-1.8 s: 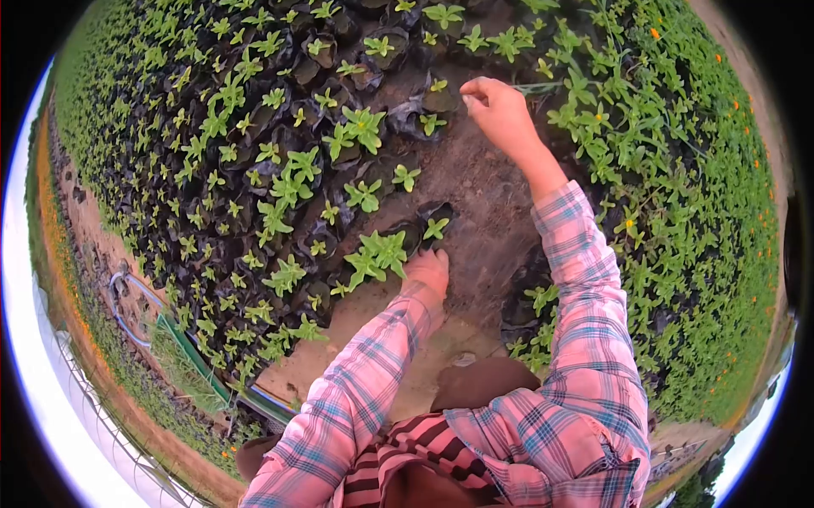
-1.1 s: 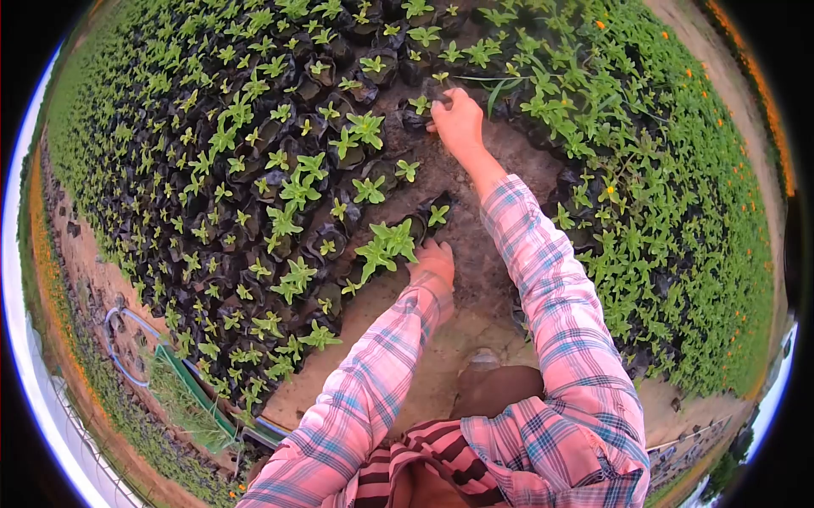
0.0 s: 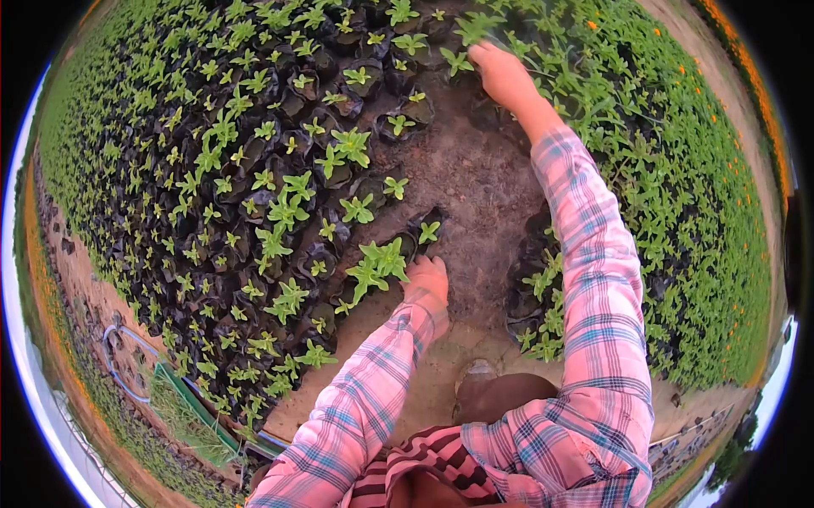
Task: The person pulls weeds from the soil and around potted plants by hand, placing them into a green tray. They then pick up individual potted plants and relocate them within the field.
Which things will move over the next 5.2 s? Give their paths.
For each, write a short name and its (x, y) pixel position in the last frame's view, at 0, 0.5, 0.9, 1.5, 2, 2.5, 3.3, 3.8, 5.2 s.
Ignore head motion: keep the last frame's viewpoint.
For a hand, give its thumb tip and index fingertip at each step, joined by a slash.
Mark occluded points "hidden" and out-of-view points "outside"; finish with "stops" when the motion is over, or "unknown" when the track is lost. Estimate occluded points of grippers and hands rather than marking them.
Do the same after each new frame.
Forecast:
pair of seedlings in black bags: (466, 51) (430, 71) (430, 71) (430, 71) (430, 71) (430, 71) (430, 71) (430, 71) hidden
leafy seedling in black bag: hidden hidden (513, 104) (491, 133) (426, 138) stops
black bag of soil: hidden hidden (482, 117) (454, 161) (447, 177) (91, 353) hidden hidden hidden
seedling in black bag: hidden hidden hidden hidden hidden hidden (517, 88) (472, 100) (473, 105)
right hand: (482, 63)/(475, 57) (474, 116)/(470, 107) (493, 129)/(496, 115) (488, 171)/(483, 164) (476, 183)/(464, 166) (230, 339)/(164, 305) (508, 103)/(511, 98) (479, 73)/(482, 69) (488, 73)/(489, 65)

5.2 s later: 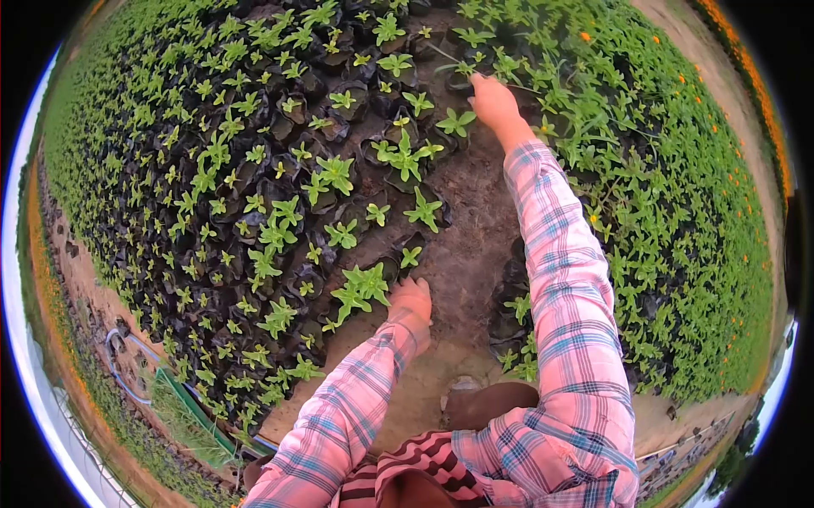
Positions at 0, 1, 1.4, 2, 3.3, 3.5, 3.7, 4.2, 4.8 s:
long grass weed: (509, 74) (509, 74) (553, 84) (574, 62) (484, 213) (261, 333) (202, 368) (160, 392) (191, 367)
marigold seedling in black bag: hidden hidden hidden hidden (429, 275) (289, 405) (227, 411) (192, 394) (198, 392)
small seedling in black bag: (463, 76) (493, 106) (481, 105) (481, 105) hidden hidden hidden hidden hidden
left hand: (427, 320)/(416, 284) (428, 321)/(416, 287) (427, 322)/(414, 289) (426, 321)/(414, 287) (419, 320)/(413, 302) (279, 379)/(300, 354) (224, 417)/(213, 385) (192, 396)/(187, 386) (208, 395)/(196, 390)
right hand: (475, 92)/(476, 84) (515, 108)/(514, 92) (545, 93)/(549, 84) (561, 85)/(568, 88) (470, 244)/(468, 273) (275, 426)/(298, 421) (205, 426)/(214, 424) (191, 419)/(193, 406) (220, 404)/(228, 406)

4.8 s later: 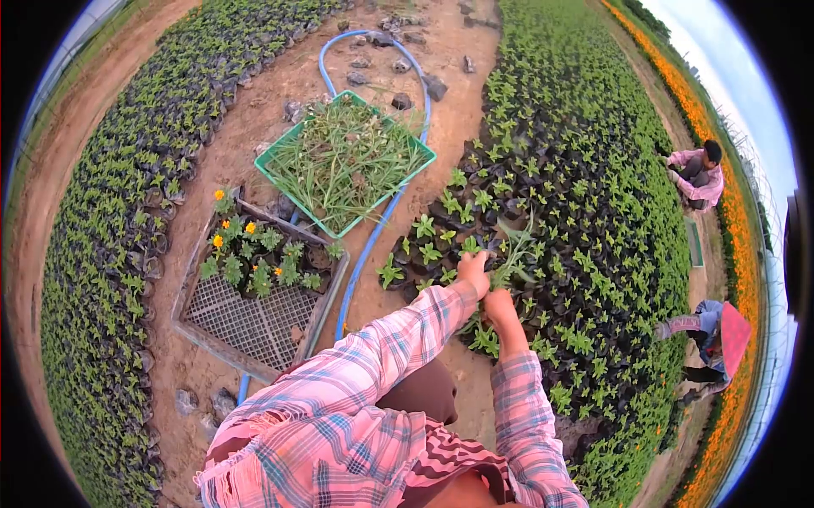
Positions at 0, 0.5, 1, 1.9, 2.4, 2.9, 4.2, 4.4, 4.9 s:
long grass weed: (511, 260) (470, 295) (331, 173) hidden hidden hidden hidden hidden hidden
marigold seedling in black bag: (487, 258) (410, 223) (351, 289) hidden hidden hidden (326, 255) stops
pair of seedlings in black bags: hidden hidden hidden hidden (516, 476) (517, 475) (507, 387) (448, 357) (397, 312)
left hand: (488, 273)/(488, 256) (412, 227)/(398, 215) (351, 301)/(344, 278) (397, 324)/(399, 305) (415, 324)/(415, 325) (431, 329)/(426, 333) (430, 370)/(425, 369) (389, 328)/(388, 329) (365, 348)/(365, 335)
right hand: (484, 289)/(482, 297) (457, 351)/(465, 362) (572, 152)/(556, 143) (547, 340)/(542, 335) (501, 433)/(499, 432) (504, 474)/(506, 472) (506, 405)/(512, 406) (454, 373)/(462, 371) (409, 339)/(404, 332)

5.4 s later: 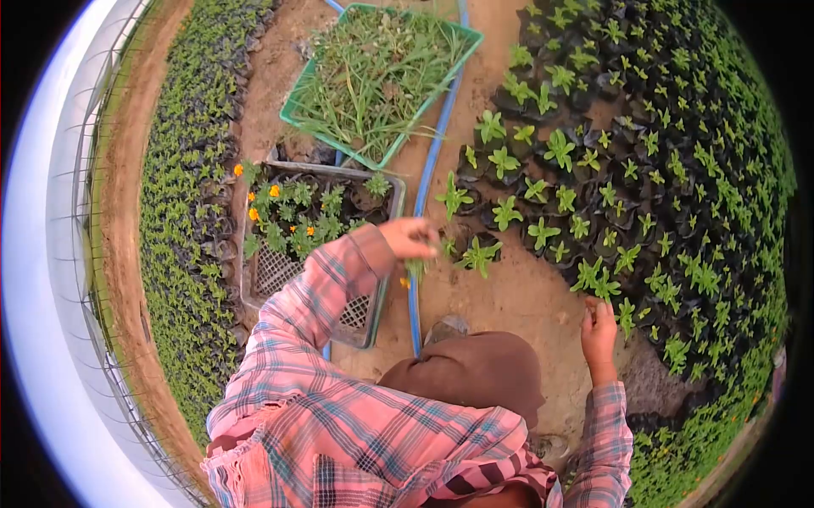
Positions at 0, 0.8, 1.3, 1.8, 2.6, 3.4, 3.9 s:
black bag of soil: hidden (628, 440) (635, 404) (595, 378) (377, 74) (442, 116) (442, 116)
seedling in black bag: hidden hidden hidden (653, 423) (566, 320) (549, 284) (549, 284)
seedling in black bag: hidden hidden hidden hidden hidden (625, 438) (599, 342)
left hand: (428, 252)/(431, 241) (615, 309)/(619, 309) (600, 335)/(592, 346) (581, 342)/(581, 344) (367, 61)/(364, 71) (551, 163)/(557, 155) (596, 219)/(603, 215)
right hand: (588, 313)/(588, 305) (608, 440)/(613, 440) (608, 401)/(609, 398) (646, 416)/(642, 423) (558, 344)/(564, 340) (624, 436)/(623, 443) (600, 370)/(605, 372)

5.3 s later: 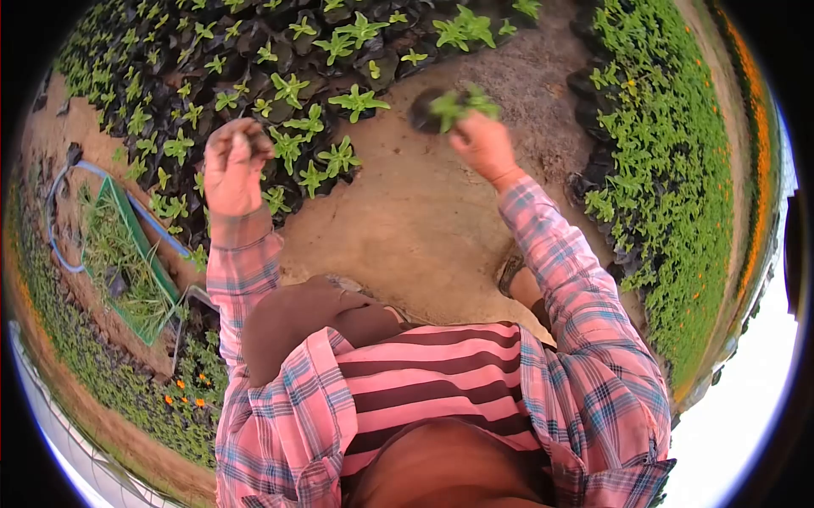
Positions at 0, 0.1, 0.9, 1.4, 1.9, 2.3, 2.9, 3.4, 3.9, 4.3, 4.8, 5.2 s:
pair of seedlings in black bags: (449, 109) (393, 134) (406, 128) (406, 128) (406, 128) (406, 128) (406, 128) hidden hidden hidden hidden hidden
seedling in black bag: hidden hidden (602, 130) (585, 112) (457, 73) stops
pair of seedlings in black bags: hidden hidden hidden hidden (607, 93) (617, 98) (546, 61) (503, 71) stops
pair of seedlings in black bags: hidden hidden hidden hidden hidden hidden (606, 75) (606, 75) (581, 50) (563, 52) stops
leafy seedling in black bag: hidden hidden hidden hidden hidden hidden hidden (606, 25) (606, 25) (607, 26) (604, 22) (572, 13)
left hand: (239, 139)/(245, 123) (276, 134)/(282, 118) (345, 174)/(350, 160) (345, 176)/(351, 164) (315, 174)/(322, 157) (186, 151)/(198, 120) (400, 197)/(383, 176) (362, 243)/(350, 236) (372, 264)/(352, 251) (387, 257)/(369, 245) (389, 266)/(367, 259) (384, 260)/(362, 249)
right hand: (458, 132)/(462, 126) (414, 151)/(413, 142) (582, 129)/(589, 121) (567, 119)/(572, 123) (477, 113)/(474, 103) (610, 129)/(612, 119) (553, 84)/(552, 80) (613, 94)/(617, 88) (584, 69)/(583, 64) (598, 44)/(601, 33) (602, 39)/(601, 34) (587, 27)/(584, 19)

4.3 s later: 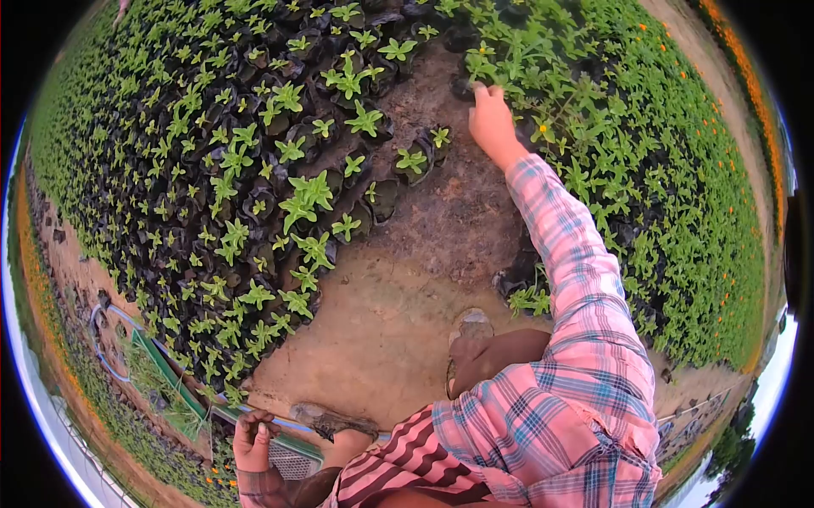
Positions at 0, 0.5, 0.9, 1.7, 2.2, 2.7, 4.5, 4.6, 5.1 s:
leafy seedling in black bag: (474, 76) (470, 71) (421, 91) (412, 96) stops
small seedling in black bag: hidden hidden (481, 58) (451, 57) (446, 52) stops
leafy seedling in black bag: hidden hidden hidden hidden (480, 54) (316, 242) (368, 339) (379, 338) (378, 294)
grass weed tuft: hidden hidden hidden hidden hidden (289, 183) (477, 119) (331, 217) hidden
left hand: (263, 426)/(260, 415) (273, 427)/(267, 419) (278, 419)/(272, 409) (283, 412)/(276, 403) (285, 413)/(280, 404) (287, 254)/(314, 232) (366, 335)/(367, 325) (370, 332)/(373, 323) (338, 270)/(383, 264)
right hand: (475, 105)/(475, 88) (480, 95)/(475, 89) (448, 96)/(440, 88) (473, 69)/(465, 62) (473, 68)/(478, 54) (341, 257)/(331, 240) (465, 113)/(453, 111) (312, 245)/(302, 226) (398, 320)/(362, 265)

